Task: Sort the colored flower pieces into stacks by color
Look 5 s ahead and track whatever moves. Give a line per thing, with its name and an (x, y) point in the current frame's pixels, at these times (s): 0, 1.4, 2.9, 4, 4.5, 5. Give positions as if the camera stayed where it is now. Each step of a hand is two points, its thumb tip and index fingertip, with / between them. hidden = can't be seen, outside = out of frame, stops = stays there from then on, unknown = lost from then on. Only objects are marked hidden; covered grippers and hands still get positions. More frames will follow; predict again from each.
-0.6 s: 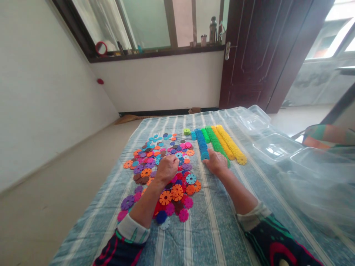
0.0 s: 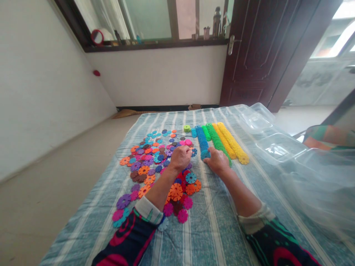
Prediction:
left hand: (190, 151)/(191, 156) (196, 148)/(196, 153) (201, 156)/(202, 158) (169, 167)/(167, 166) (151, 184)/(155, 178) (142, 177)/(145, 170)
right hand: (205, 159)/(208, 152) (206, 159)/(208, 152) (207, 160)/(207, 151) (192, 170)/(191, 165) (200, 187)/(197, 184) (200, 185)/(198, 183)

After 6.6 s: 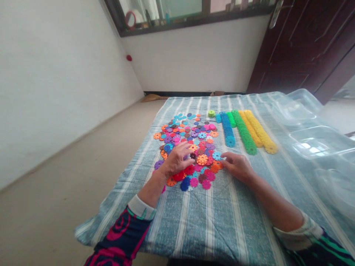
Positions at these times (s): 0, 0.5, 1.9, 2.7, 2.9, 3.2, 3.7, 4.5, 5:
blue flower piece: hidden hidden hidden hidden hidden (200, 167) (203, 163) (215, 152) (213, 154)
light blue flower piece: (217, 156) (217, 156) (215, 155) (208, 153) stops
left hand: (192, 160)/(195, 155) (194, 158)/(196, 155) (199, 170)/(201, 167) (199, 173)/(199, 167) (199, 170)/(196, 168) (199, 165)/(194, 168) (202, 160)/(198, 164) (210, 155)/(207, 153) (209, 158)/(209, 154)
right hand: (221, 161)/(219, 159) (221, 161)/(220, 158) (218, 160)/(216, 158) (214, 162)/(211, 161) (214, 163)/(211, 162) (214, 162)/(211, 162) (209, 164)/(206, 162) (217, 153)/(216, 153) (216, 154)/(214, 153)

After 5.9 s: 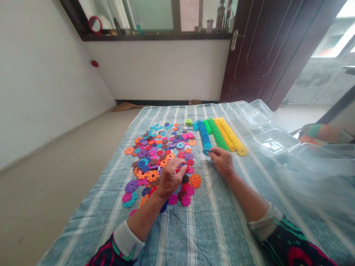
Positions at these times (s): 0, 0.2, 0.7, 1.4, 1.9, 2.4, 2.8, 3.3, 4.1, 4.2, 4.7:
light blue flower piece: (187, 167) (187, 167) (187, 167) (187, 167) (187, 167) (173, 193) (176, 187) (189, 172) (209, 155) stops
left hand: (186, 166)/(187, 165) (185, 165)/(187, 166) (184, 165)/(186, 168) (175, 170)/(174, 173) (171, 193)/(175, 190) (168, 195)/(171, 192) (174, 187)/(171, 187) (186, 175)/(184, 175) (185, 175)/(184, 177) (185, 174)/(184, 177) (174, 167)/(174, 170)
right hand: (208, 153)/(207, 153) (211, 152)/(210, 150) (211, 153)/(209, 148) (211, 155)/(210, 149) (212, 155)/(210, 149) (212, 155)/(211, 149) (202, 161)/(201, 160) (194, 170)/(193, 174) (211, 155)/(211, 150) (210, 157)/(210, 150) (210, 158)/(209, 152)

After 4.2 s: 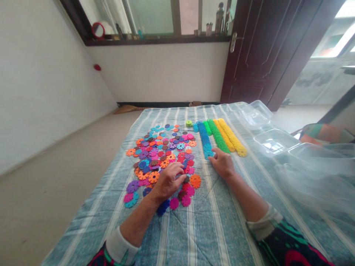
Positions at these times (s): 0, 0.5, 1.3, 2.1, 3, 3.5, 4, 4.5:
left hand: (185, 175)/(184, 177) (175, 167)/(175, 171) (147, 162)/(150, 164) (139, 165)/(141, 169) (148, 166)/(142, 173) (155, 178)/(149, 178) (155, 177)/(149, 179) (150, 170)/(145, 174)
right hand: (210, 157)/(211, 151) (210, 158)/(210, 152) (208, 161)/(206, 159) (204, 166)/(202, 166) stops

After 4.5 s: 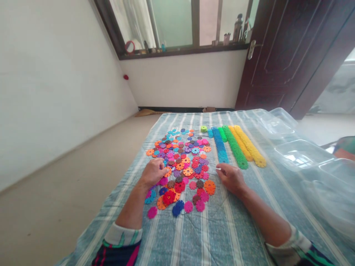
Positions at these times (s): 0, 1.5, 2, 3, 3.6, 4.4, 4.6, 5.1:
left hand: (167, 169)/(162, 172) (170, 165)/(165, 171) (169, 164)/(167, 169) (170, 165)/(168, 168) (171, 166)/(170, 170) (182, 157)/(178, 151) (184, 160)/(183, 153) (174, 155)/(172, 150)
right hand: (218, 170)/(215, 168) (217, 169)/(214, 168) (216, 169)/(213, 168) (216, 170)/(214, 169) (216, 173)/(214, 173) (215, 178)/(213, 178) stops

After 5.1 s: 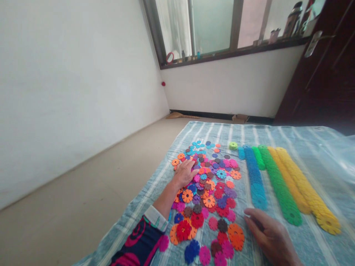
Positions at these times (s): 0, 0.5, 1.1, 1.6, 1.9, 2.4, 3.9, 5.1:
blue flower piece: hidden hidden hidden hidden hidden (194, 189) (256, 198) (259, 199)
dark blue flower piece: hidden hidden hidden hidden hidden (191, 186) (224, 198) (205, 185)
left hand: (197, 170)/(195, 162) (181, 168)/(184, 167) (185, 178)/(188, 178) (183, 179)/(184, 180) (193, 192)/(191, 187) (192, 190)/(191, 187) (221, 202)/(221, 202) (206, 188)/(206, 183)
right hand: (246, 220)/(243, 215) (247, 218)/(243, 215) (248, 218)/(244, 215) (248, 217)/(245, 214) (249, 218)/(245, 214) (248, 215)/(244, 212) (262, 203)/(257, 204) (264, 202)/(263, 198)

